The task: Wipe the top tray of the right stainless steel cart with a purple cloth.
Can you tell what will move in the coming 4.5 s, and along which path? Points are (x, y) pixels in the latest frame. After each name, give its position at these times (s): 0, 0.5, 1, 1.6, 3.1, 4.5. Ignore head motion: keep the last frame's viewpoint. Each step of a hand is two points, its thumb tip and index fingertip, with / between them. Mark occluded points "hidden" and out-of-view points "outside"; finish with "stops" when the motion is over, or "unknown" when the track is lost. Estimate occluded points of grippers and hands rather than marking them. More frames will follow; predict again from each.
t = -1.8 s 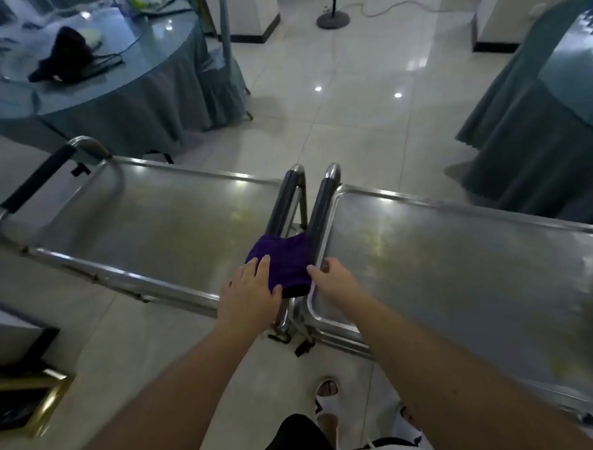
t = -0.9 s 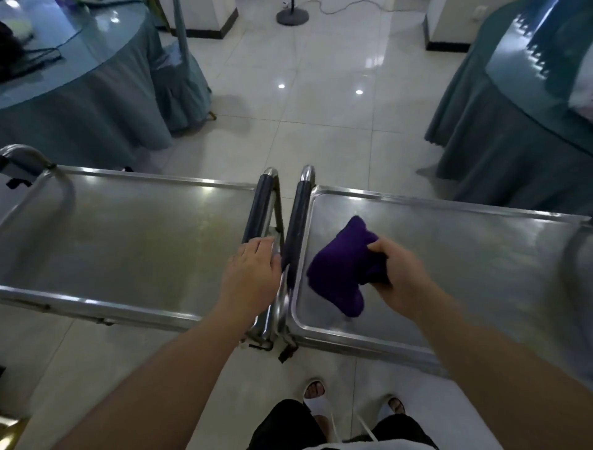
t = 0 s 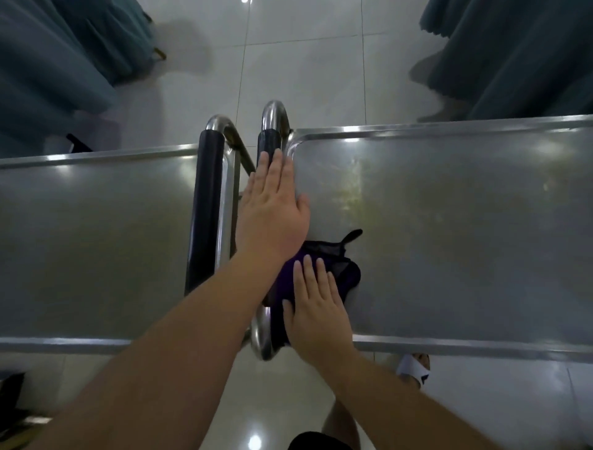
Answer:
purple cloth: (315, 283) (315, 160) (328, 232) (361, 162) (424, 223) (508, 304)
right hand: (289, 299)/(302, 265) (290, 175)/(299, 149) (300, 250)/(308, 214) (337, 172)/(346, 143) (400, 232)/(411, 200) (478, 319)/(491, 281)

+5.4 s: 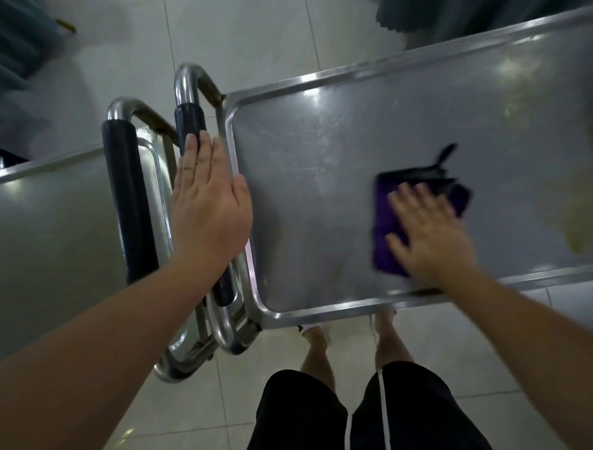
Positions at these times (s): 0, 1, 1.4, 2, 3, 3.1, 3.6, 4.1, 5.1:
purple cloth: (417, 221) (407, 161) (326, 151) (429, 87) (415, 66) (386, 68) (262, 178) (302, 265) (561, 224)
left hand: (234, 171)/(207, 135) (235, 171)/(210, 134) (232, 172)/(209, 135) (234, 174)/(211, 138) (234, 177)/(210, 139) (234, 177)/(209, 139) (229, 173)/(203, 137) (239, 171)/(219, 136) (439, 205)/(424, 173)
right hand: (391, 236)/(397, 194) (382, 177)/(386, 138) (298, 157)/(326, 127) (398, 95)/(422, 65) (391, 59)/(418, 36) (359, 65)/(385, 42) (237, 210)/(231, 172) (287, 291)/(278, 255) (535, 241)/(533, 203)

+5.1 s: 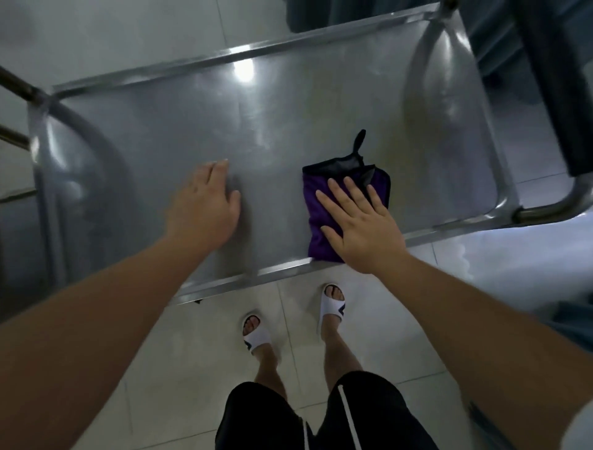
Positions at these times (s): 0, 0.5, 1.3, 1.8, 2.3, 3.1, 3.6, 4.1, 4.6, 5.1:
purple cloth: (345, 208) (481, 174) (368, 136) (369, 133) (326, 93) (229, 74) (392, 33) (193, 86) (340, 42) (435, 52)
left hand: (234, 193)/(222, 163) (259, 171)/(237, 148) (259, 173)/(231, 152) (224, 169)/(204, 145) (226, 172)/(205, 146) (229, 176)/(207, 150) stops
right hand: (325, 224)/(324, 190) (457, 179)/(473, 149) (351, 156)/(349, 124) (338, 140)/(363, 115) (316, 114)/(308, 87) (227, 96)/(211, 72) (366, 43)/(394, 20) (190, 112)/(174, 82) (325, 49)/(331, 11) (423, 67)/(440, 37)

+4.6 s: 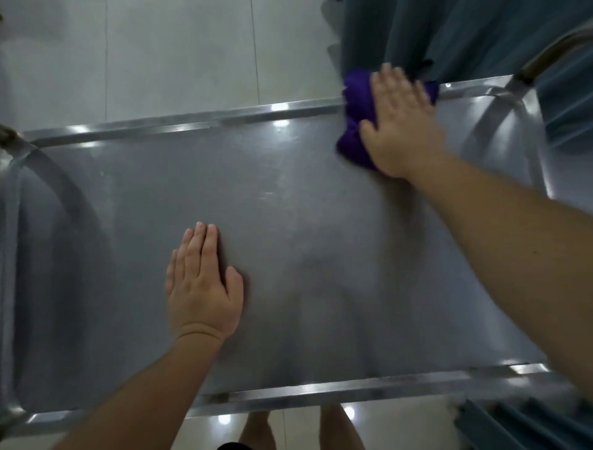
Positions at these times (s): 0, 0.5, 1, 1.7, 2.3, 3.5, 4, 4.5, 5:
purple cloth: (385, 116) (506, 144) (526, 335) (457, 232) (422, 247) (348, 339) (301, 146) (278, 356) (245, 179)
left hand: (226, 268)/(205, 228) (228, 269)/(207, 229) (227, 268)/(206, 228) (230, 268)/(203, 227) (230, 268)/(205, 227) (229, 265)/(204, 227) (225, 262)/(204, 227) (147, 277)/(154, 240) (104, 312)/(78, 273)
right hand: (365, 124)/(378, 77) (488, 161)/(515, 124) (508, 366)/(526, 318) (433, 231)/(446, 192) (397, 254)/(415, 212) (319, 354)/(334, 304) (270, 144)/(295, 104) (247, 373)/(254, 323) (211, 180)/(231, 140)

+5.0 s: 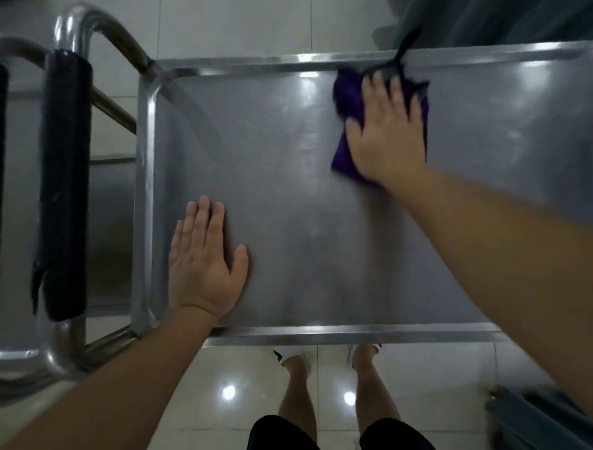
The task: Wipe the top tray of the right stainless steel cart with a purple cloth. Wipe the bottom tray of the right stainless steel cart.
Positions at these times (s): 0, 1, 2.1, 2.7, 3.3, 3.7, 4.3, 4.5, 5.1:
purple cloth: (381, 123) (333, 331) (293, 384) (238, 285) (266, 266) (305, 253) (308, 228) (257, 224) (240, 276)
left hand: (237, 241)/(213, 202) (240, 261)/(221, 213) (231, 396)/(215, 364) (206, 303)/(197, 296) (199, 293)/(202, 300) (198, 293)/(201, 294) (199, 297)/(201, 296) (199, 296)/(200, 300) (200, 297)/(202, 295)
right hand: (351, 120)/(371, 83) (312, 342)/(311, 304) (290, 365)/(293, 356) (233, 270)/(240, 262) (252, 275)/(251, 254) (283, 250)/(300, 233) (289, 228)/(302, 209) (235, 228)/(242, 207) (235, 289)/(224, 272)

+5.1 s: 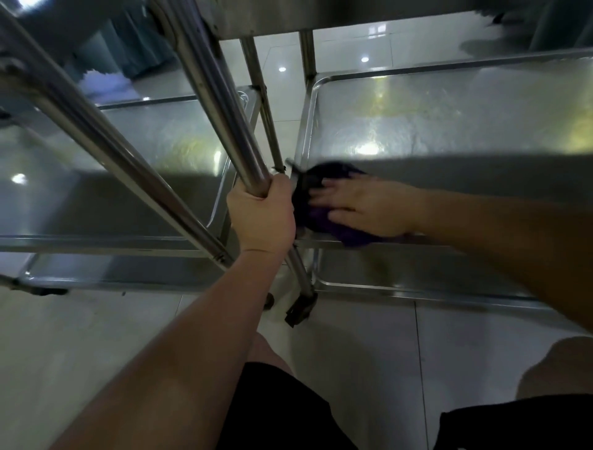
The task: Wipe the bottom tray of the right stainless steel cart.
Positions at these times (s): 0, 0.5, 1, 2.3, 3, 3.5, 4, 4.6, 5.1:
purple cloth: (338, 199) (331, 196) (406, 223) outside outside outside outside outside outside
left hand: (281, 181)/(280, 197) (280, 177)/(278, 189) (279, 180)/(273, 186) outside outside outside outside (387, 197)/(365, 179) (390, 200)/(368, 182)
right hand: (329, 213)/(311, 199) (291, 214)/(279, 189) (373, 243)/(361, 212) outside outside outside outside (574, 156)/(591, 134) outside

